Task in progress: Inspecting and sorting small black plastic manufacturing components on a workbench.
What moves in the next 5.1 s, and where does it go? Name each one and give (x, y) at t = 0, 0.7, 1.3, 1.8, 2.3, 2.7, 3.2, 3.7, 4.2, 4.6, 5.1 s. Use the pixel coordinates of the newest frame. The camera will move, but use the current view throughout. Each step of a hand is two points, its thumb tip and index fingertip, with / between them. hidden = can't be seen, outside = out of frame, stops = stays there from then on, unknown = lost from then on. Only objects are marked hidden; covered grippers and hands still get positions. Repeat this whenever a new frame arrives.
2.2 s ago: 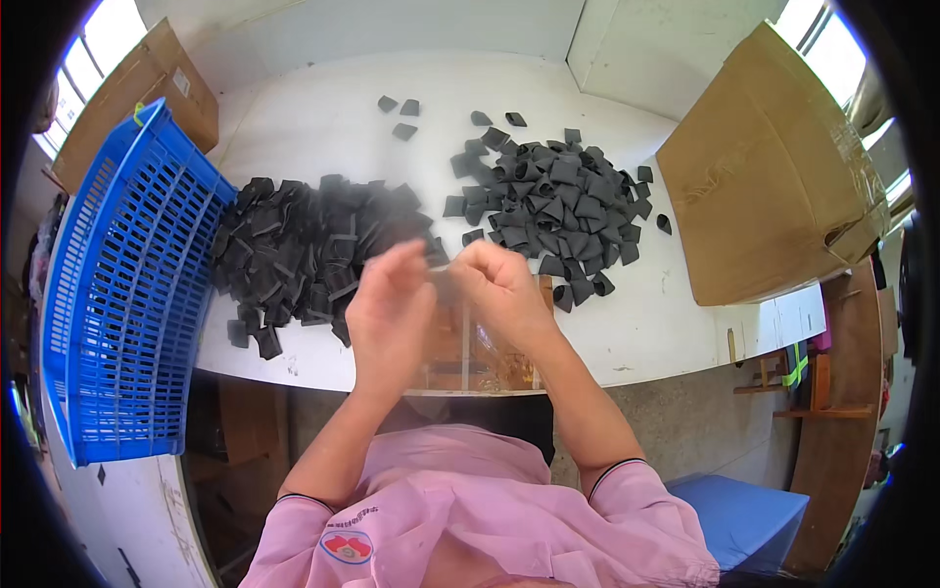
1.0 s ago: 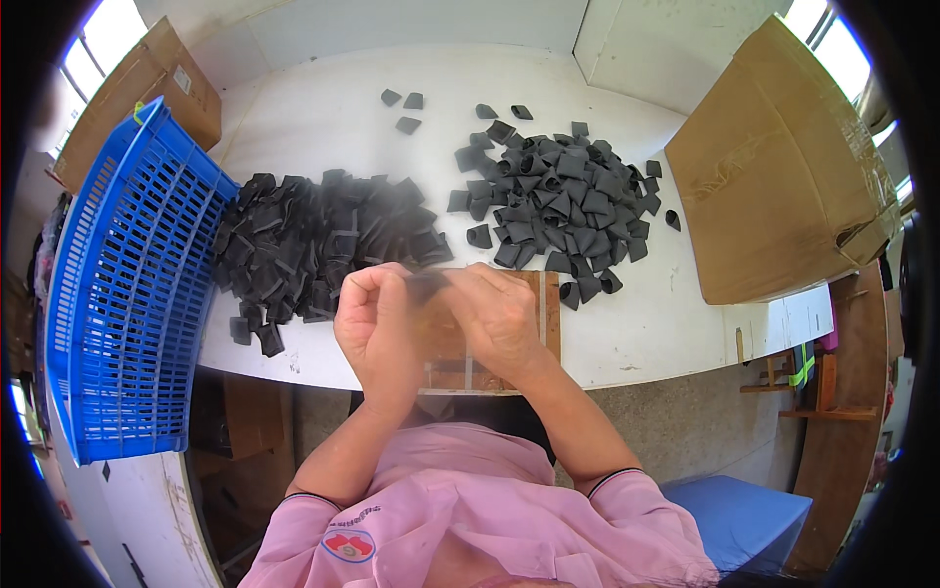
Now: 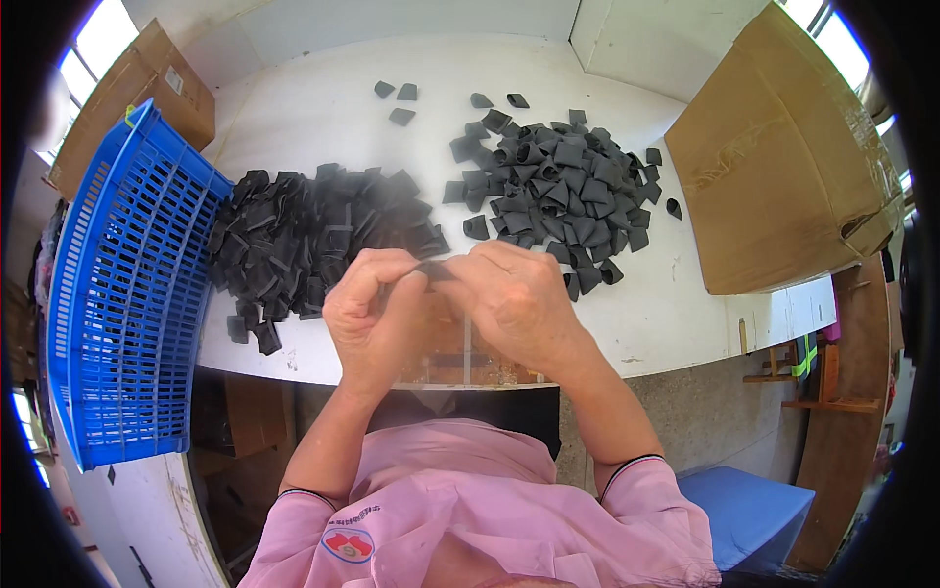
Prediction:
small black fabric tip piece: (433, 270) (429, 270) (511, 279) (512, 335) (493, 346) hidden hidden hidden hidden hidden hidden
small black fabric tip piece: hidden hidden hidden hidden hidden hidden hidden hidden (432, 318) (449, 336) (445, 292)
left hand: (417, 281)/(419, 276) (421, 277)/(423, 281) (459, 325)/(442, 296) (490, 337)/(484, 336) (484, 365)/(486, 357) (347, 310)/(348, 292) (349, 278)/(342, 270) (340, 272)/(336, 275) (417, 330)/(415, 328) (433, 333)/(432, 314) (417, 275)/(433, 249)
right hand: (443, 288)/(469, 286) (442, 285)/(458, 283) (528, 290)/(495, 304) (525, 356)/(542, 342) (510, 355)/(515, 354) (606, 241)/(593, 236) (459, 350)/(454, 350) (427, 358)/(429, 355) (444, 337)/(445, 328) (466, 329)/(462, 330) (459, 250)/(455, 280)

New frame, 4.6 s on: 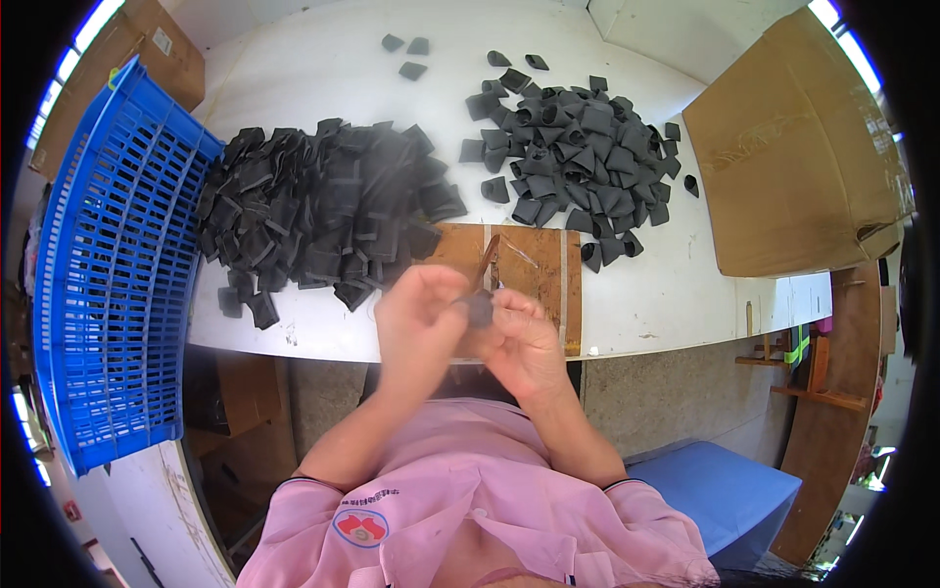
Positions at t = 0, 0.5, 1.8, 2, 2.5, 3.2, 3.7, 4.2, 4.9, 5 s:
small black fabric tip piece: (477, 307) (482, 260) (466, 240) (457, 240) (461, 237) hidden hidden hidden hidden hidden
small black fabric tip piece: hidden hidden hidden hidden hidden hidden (468, 284) (481, 301) (480, 258) (499, 254)
left hand: (459, 304)/(457, 283) (452, 240)/(468, 210) (463, 247)/(460, 227) (453, 249)/(457, 249) (422, 239)/(435, 225) (383, 229)/(376, 230) (457, 294)/(453, 296) (453, 294)/(452, 283) (465, 235)/(452, 184) (474, 245)/(476, 205)
right hand: (496, 300)/(491, 301) (500, 213)/(492, 246) (487, 261)/(500, 251) (482, 258)/(494, 251) (480, 254)/(492, 247) (491, 299)/(486, 302) (479, 301)/(482, 291) (507, 289)/(488, 298) (495, 245)/(502, 234) (489, 272)/(517, 222)

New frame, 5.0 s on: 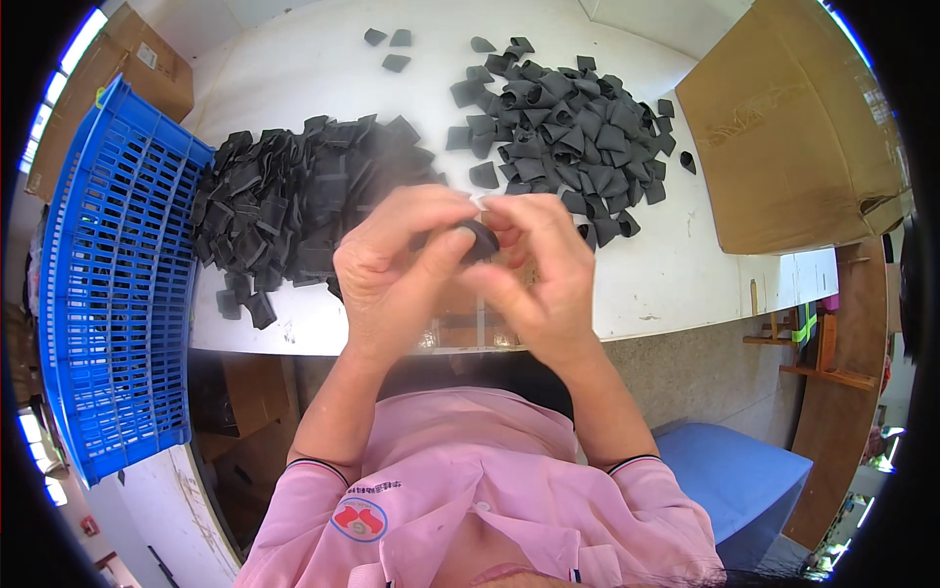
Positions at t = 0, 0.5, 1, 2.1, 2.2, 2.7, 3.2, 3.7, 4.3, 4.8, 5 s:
small black fabric tip piece: (476, 240) (432, 233) (469, 235) (500, 269) (495, 274) (487, 291) (490, 297) (581, 200) hidden hidden hidden
small black fabric tip piece: hidden hidden hidden hidden hidden hidden hidden hidden hidden (441, 273) (458, 285)
left hand: (450, 233)/(449, 191) (388, 234)/(399, 224) (453, 242)/(457, 217) (475, 300)/(469, 287) (474, 297)/(467, 286) (462, 301)/(458, 297) (476, 321)/(473, 323) (374, 309)/(371, 297) (318, 274)/(319, 271) (428, 290)/(421, 285) (444, 292)/(439, 275)
right hand: (468, 259)/(493, 206) (469, 249)/(479, 228) (469, 253)/(474, 230) (516, 281)/(499, 303) (510, 283)/(495, 307) (500, 305)/(514, 292) (505, 313)/(506, 302) (594, 218)/(589, 207) (481, 295)/(477, 289) (457, 293)/(456, 280) (474, 288)/(475, 273)

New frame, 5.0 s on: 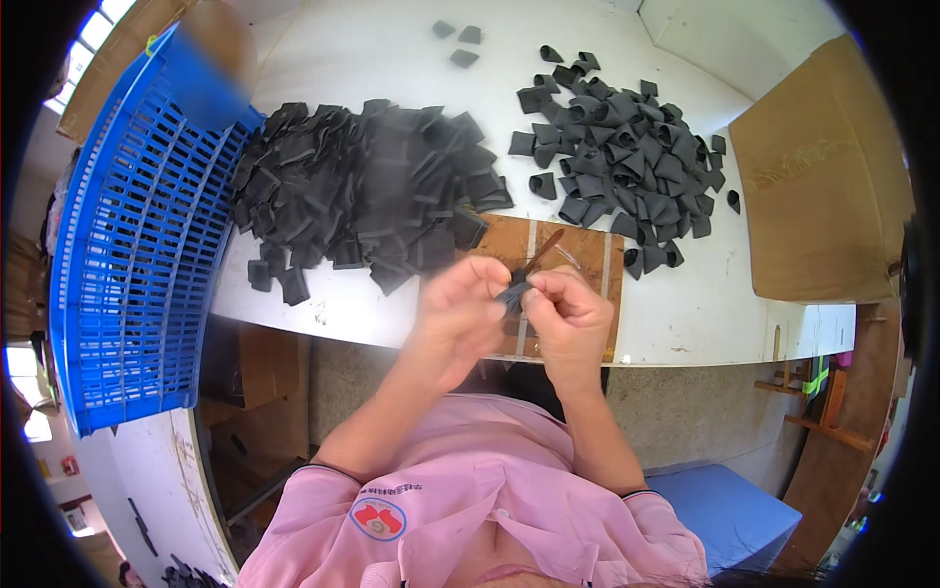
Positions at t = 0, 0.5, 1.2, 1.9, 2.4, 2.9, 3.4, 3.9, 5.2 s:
small black fabric tip piece: (514, 291) (539, 243) (532, 242) (507, 230) (515, 241) (544, 285) (541, 297) hidden hidden
heap of opened black pieces: (626, 157) (626, 157) (626, 157) (626, 157) (626, 157) (626, 157) (626, 157) (625, 154) (640, 140)
left hand: (500, 297)/(498, 278) (487, 251)/(514, 221) (511, 227)/(520, 211) (469, 218)/(476, 211) (477, 232)/(488, 215) (528, 313)/(520, 297) (518, 311)/(512, 315) (444, 282)/(440, 274) (440, 313)/(442, 281)
right hand: (528, 297)/(531, 282) (565, 216)/(553, 246) (520, 271)/(554, 235) (532, 260)/(552, 236) (556, 252)/(565, 250) (559, 303)/(534, 322) (561, 317)/(571, 310) (586, 216)/(581, 199) (564, 296)/(572, 277)

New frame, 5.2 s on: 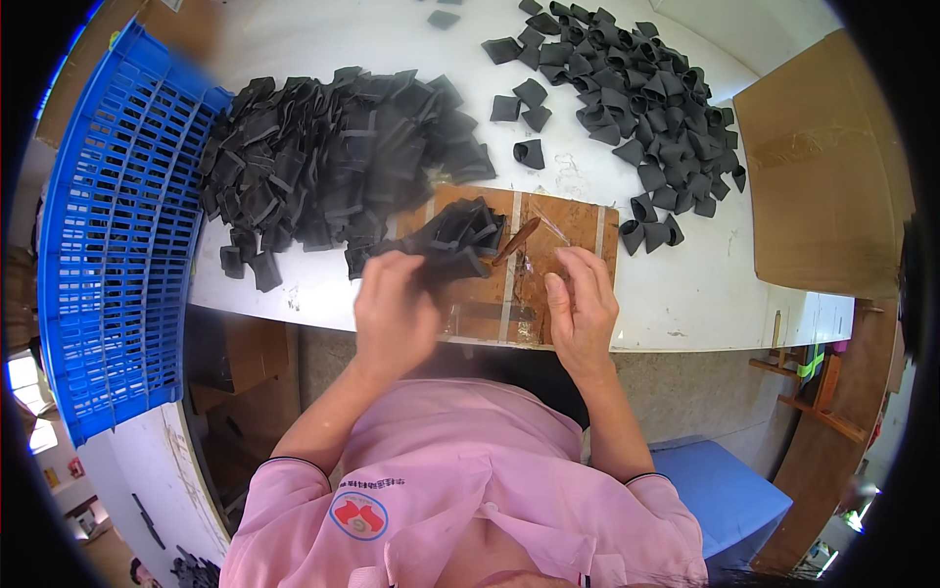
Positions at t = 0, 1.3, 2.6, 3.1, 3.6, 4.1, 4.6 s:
small black fabric tip piece: hidden hidden (502, 320) (511, 292) (497, 296) (488, 304) (509, 241)
left hand: (418, 295)/(418, 261) (423, 264)/(423, 257) (491, 330)/(487, 330) (492, 312)/(487, 291) (477, 303)/(475, 301) (478, 302)/(479, 283) (468, 201)/(491, 181)
right hand: (553, 277)/(562, 256) (462, 297)/(463, 284) (506, 337)/(520, 322) (510, 305)/(512, 302) (506, 310)/(513, 296) (517, 302)/(510, 305) (535, 190)/(519, 224)

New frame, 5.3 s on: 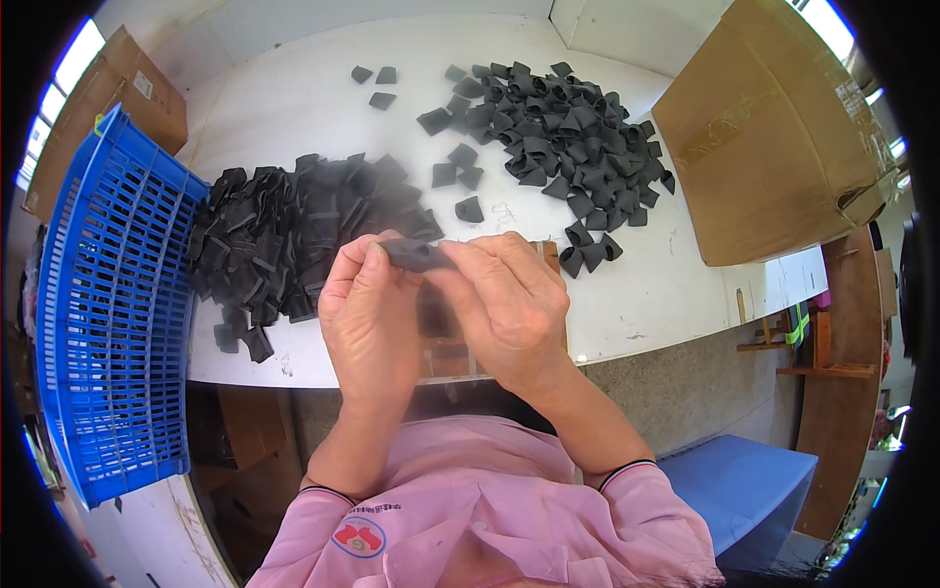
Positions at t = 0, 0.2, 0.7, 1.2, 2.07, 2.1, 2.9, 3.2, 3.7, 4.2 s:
small black fabric tip piece: (416, 256) (432, 279) (452, 265) (441, 259) (564, 113) (563, 119) hidden hidden hidden hidden
small black fabric tip piece: hidden hidden hidden hidden hidden hidden (447, 324) (451, 321) (453, 319) (459, 277)
left hand: (374, 255)/(383, 248) (390, 276)/(395, 268) (438, 278)/(439, 259) (440, 271)/(437, 243) (426, 313)/(416, 303) (433, 320)/(420, 310) (440, 331)/(439, 336) (439, 323)/(432, 318) (425, 305)/(431, 288) (440, 261)/(435, 220)
right hand: (440, 276)/(458, 248) (452, 284)/(464, 266) (458, 283)/(461, 266) (453, 278)/(456, 262) (531, 168)/(522, 184) (524, 198)/(515, 211) (454, 338)/(459, 320) (466, 323)/(465, 315) (471, 292)/(470, 319) (462, 260)/(467, 258)

